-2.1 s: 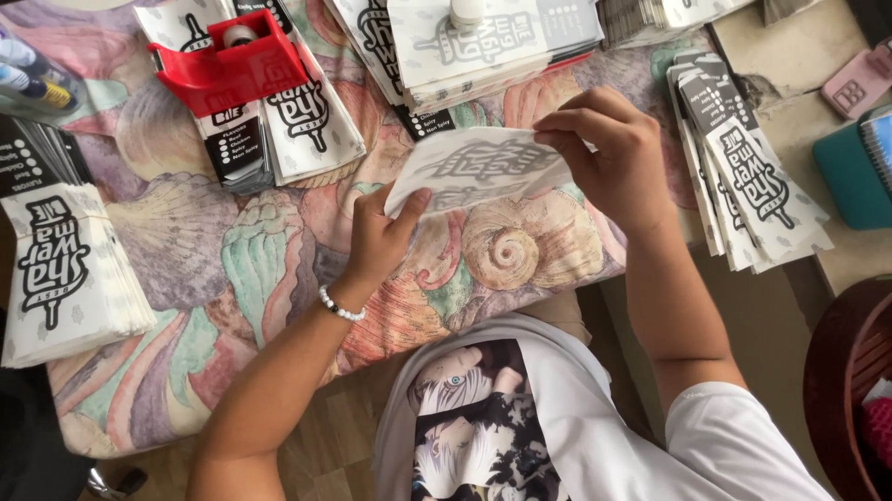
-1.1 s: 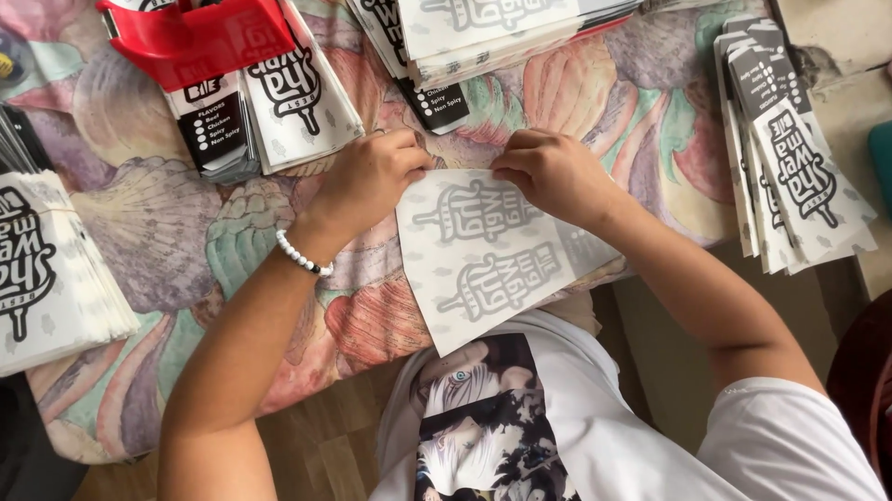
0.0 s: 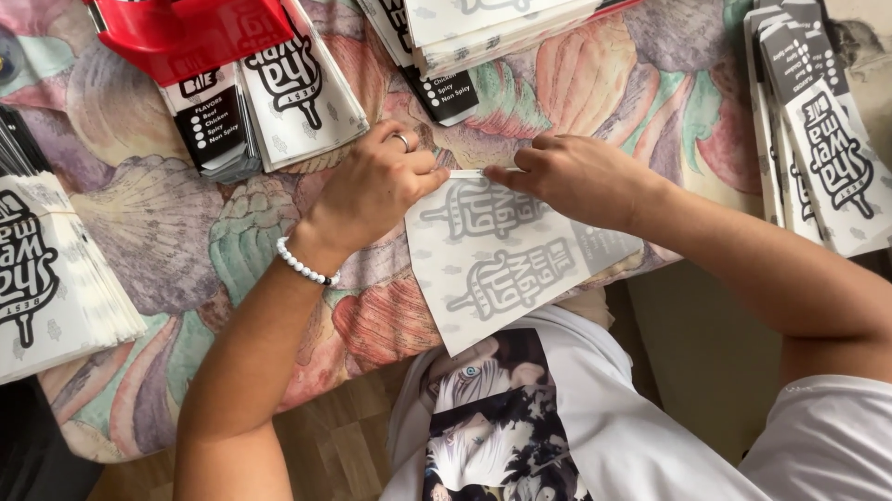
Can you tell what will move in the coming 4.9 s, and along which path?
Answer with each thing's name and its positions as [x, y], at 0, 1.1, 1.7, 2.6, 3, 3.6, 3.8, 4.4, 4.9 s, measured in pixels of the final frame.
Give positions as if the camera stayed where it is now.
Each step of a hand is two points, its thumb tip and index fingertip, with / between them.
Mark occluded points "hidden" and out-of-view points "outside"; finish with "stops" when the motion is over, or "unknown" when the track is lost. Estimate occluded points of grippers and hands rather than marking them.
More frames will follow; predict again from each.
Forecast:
left hand: [430, 172]/[440, 177] [437, 199]/[460, 171] [431, 208]/[458, 169] [443, 205]/[482, 175] [454, 204]/[493, 179] [457, 206]/[487, 173] [456, 202]/[475, 177] [438, 210]/[462, 180] [427, 206]/[450, 177]
right hand: [532, 176]/[501, 175] [531, 171]/[466, 169] [612, 157]/[579, 160] [609, 178]/[563, 172] [604, 178]/[557, 172] [625, 183]/[615, 182] [514, 197]/[508, 196] [574, 194]/[570, 188] [523, 194]/[521, 192]

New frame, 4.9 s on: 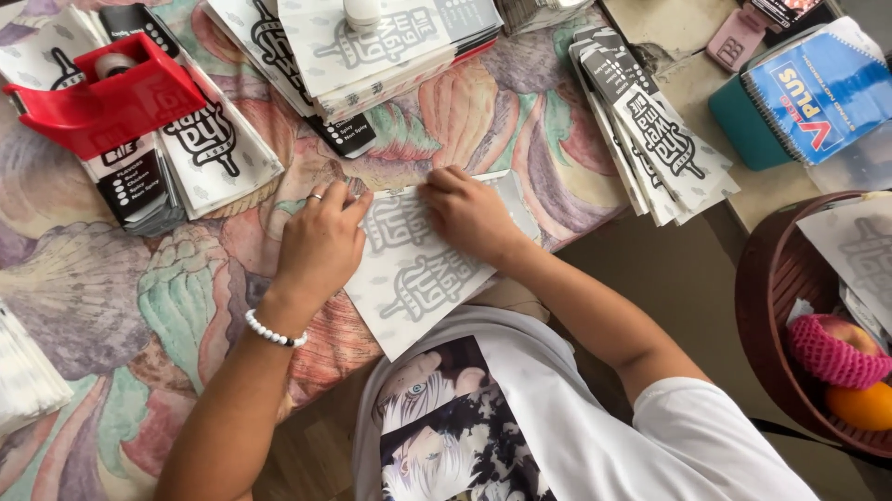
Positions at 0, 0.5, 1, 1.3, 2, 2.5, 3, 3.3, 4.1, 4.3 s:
printed shawarma paper wrapper: [426, 256] [424, 255] [423, 254] [420, 257] [426, 257] [437, 252] [465, 159] [435, 146] [451, 190] [434, 178]
left hand: [351, 229]/[367, 201] [351, 231]/[367, 200] [343, 231]/[359, 201] [355, 232]/[367, 201] [420, 229]/[414, 185] [431, 218]/[435, 197] [430, 175]/[427, 169] [431, 222]/[434, 199] [355, 198]/[352, 183] [350, 198]/[349, 195]
right hand: [431, 203]/[428, 202] [452, 195]/[446, 191] [478, 196]/[475, 179] [460, 204]/[456, 191] [494, 181]/[492, 180] [514, 175]/[540, 140] [488, 189]/[506, 163] [493, 167]/[516, 171] [443, 145]/[434, 133] [428, 193]/[424, 178]

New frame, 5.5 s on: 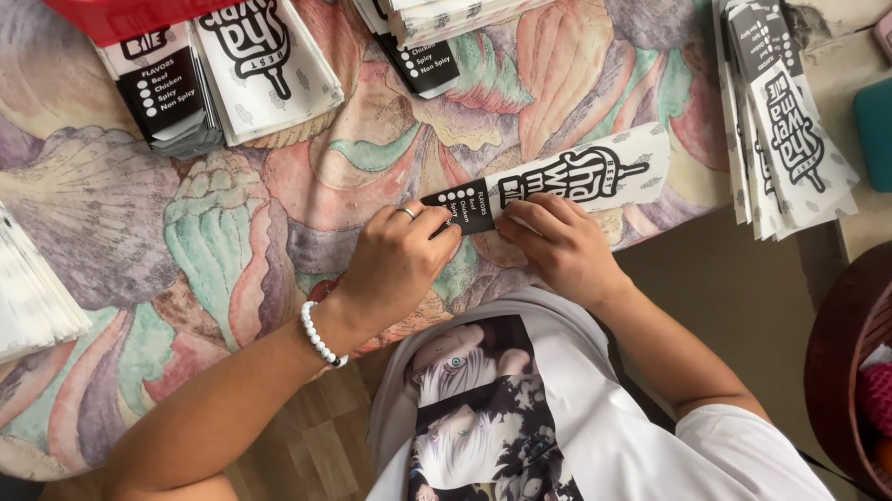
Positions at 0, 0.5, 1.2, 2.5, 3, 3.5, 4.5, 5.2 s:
printed shawarma paper wrapper: [546, 185] [540, 183] [543, 181] [544, 179] [530, 177] [537, 170] [540, 173] [532, 173]
left hand: [448, 235]/[450, 237] [450, 232]/[458, 229] [446, 231]/[460, 231] [448, 233]/[464, 223] [442, 240]/[508, 214] [480, 220]/[496, 225] [500, 229]/[521, 199] [458, 231]/[488, 197]
right hand: [505, 228]/[501, 224] [516, 230]/[516, 224] [568, 222]/[563, 218] [525, 177]/[516, 167] [609, 181]/[601, 162] [620, 212]/[613, 211] [545, 173]/[528, 158] [640, 129]/[611, 115]

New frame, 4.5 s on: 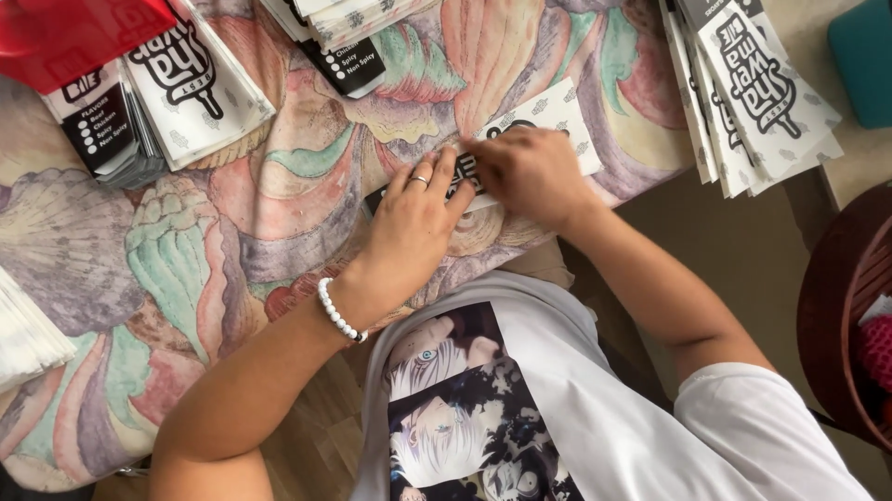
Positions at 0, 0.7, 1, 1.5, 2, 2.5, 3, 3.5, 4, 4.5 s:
printed shawarma paper wrapper: [495, 156] [488, 157] [494, 152] [494, 148] [464, 179] [502, 177] [724, 68] stops
printed shawarma paper wrapper: hidden [372, 19] [372, 19] [372, 19] [372, 19] [372, 19] [372, 19] outside outside outside
left hand: [451, 218]/[466, 186] [404, 226]/[428, 189] [433, 178]/[418, 158] [443, 158]/[426, 151] [380, 188]/[372, 200] [421, 171]/[428, 168] [326, 10]/outside outside outside outside
right hand: [485, 157]/[466, 144] [584, 98]/[554, 88] [582, 92]/[572, 122] [531, 109]/[547, 100] [677, 81]/[648, 83] [560, 172]/[573, 158] [743, 16]/outside outside outside outside

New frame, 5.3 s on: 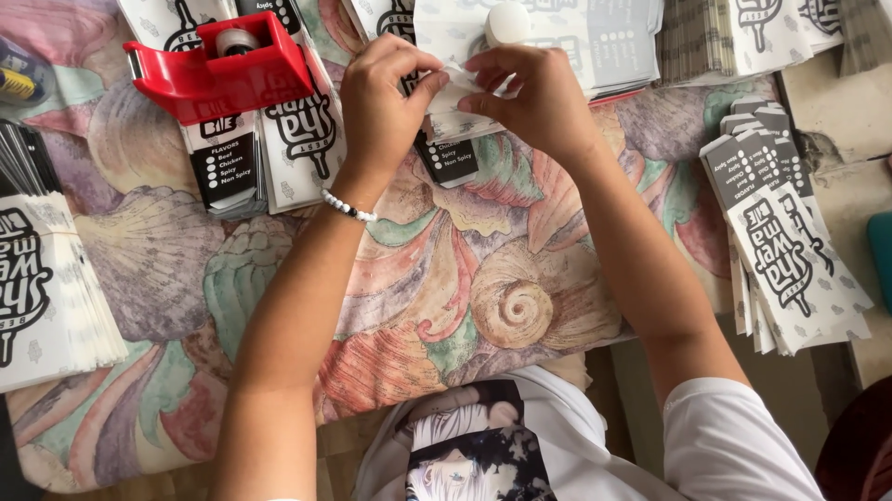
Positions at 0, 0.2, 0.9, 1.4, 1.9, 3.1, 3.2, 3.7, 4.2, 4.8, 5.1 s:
printed shawarma paper wrapper: [537, 38] [536, 37] [538, 40] [537, 40] [541, 34] [541, 24] [515, 75] [515, 128] [491, 135] [495, 177] [494, 176]
left hand: [446, 74]/[435, 65] [450, 90]/[433, 72] [444, 84]/[434, 84] [444, 76]/[441, 82] [443, 72]/[439, 43] [457, 53]/[438, 64] [431, 148]/[423, 139] [423, 240]/[410, 242] [407, 225]/[411, 206] [427, 262]/[434, 228] [425, 246]/[420, 210]
right hand: [461, 98]/[467, 76] [470, 74]/[473, 79] [469, 97]/[465, 89] [465, 89]/[469, 90] [468, 83]/[471, 83] [578, 114]/[599, 58] [663, 147]/[637, 110] [616, 188]/[631, 187] [583, 199]/[595, 194] [573, 200]/[590, 194] [566, 209]/[587, 194]

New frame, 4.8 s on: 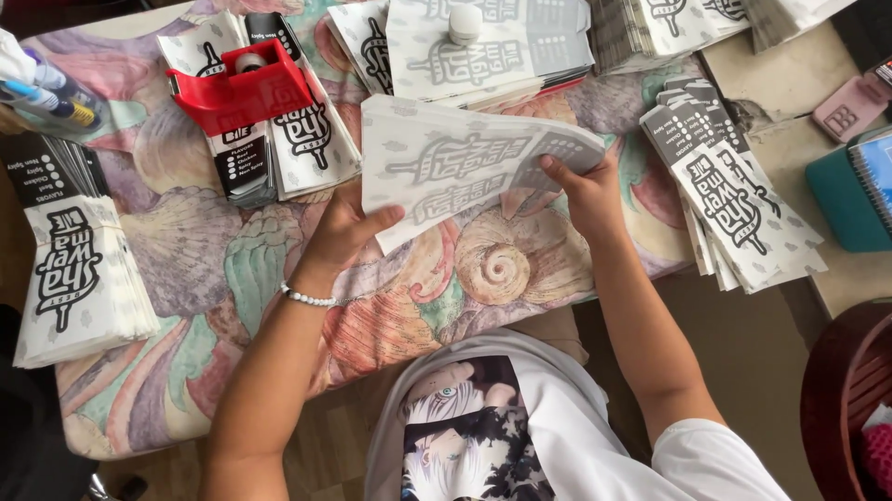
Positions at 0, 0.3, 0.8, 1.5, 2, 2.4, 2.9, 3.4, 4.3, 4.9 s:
printed shawarma paper wrapper: [474, 164] [472, 165] [469, 156] [473, 156] [470, 162] [467, 158] [454, 156] [478, 208] [483, 269] [483, 272]
left hand: [410, 208]/[414, 180] [408, 195]/[402, 169] [404, 183]/[400, 163] [397, 185]/[396, 165] [398, 188]/[401, 168] [399, 186]/[406, 174] [402, 187]/[397, 156] [401, 248]/[397, 218] [409, 208]/[411, 202] [405, 208]/[406, 206]
right hand: [531, 158]/[544, 150] [526, 165]/[542, 151] [535, 162]/[559, 119] [541, 162]/[568, 106] [541, 164]/[554, 121] [551, 147]/[576, 105] [497, 109]/[500, 105] [501, 139]/[503, 144] [476, 199]/[470, 198] [488, 203]/[482, 202]

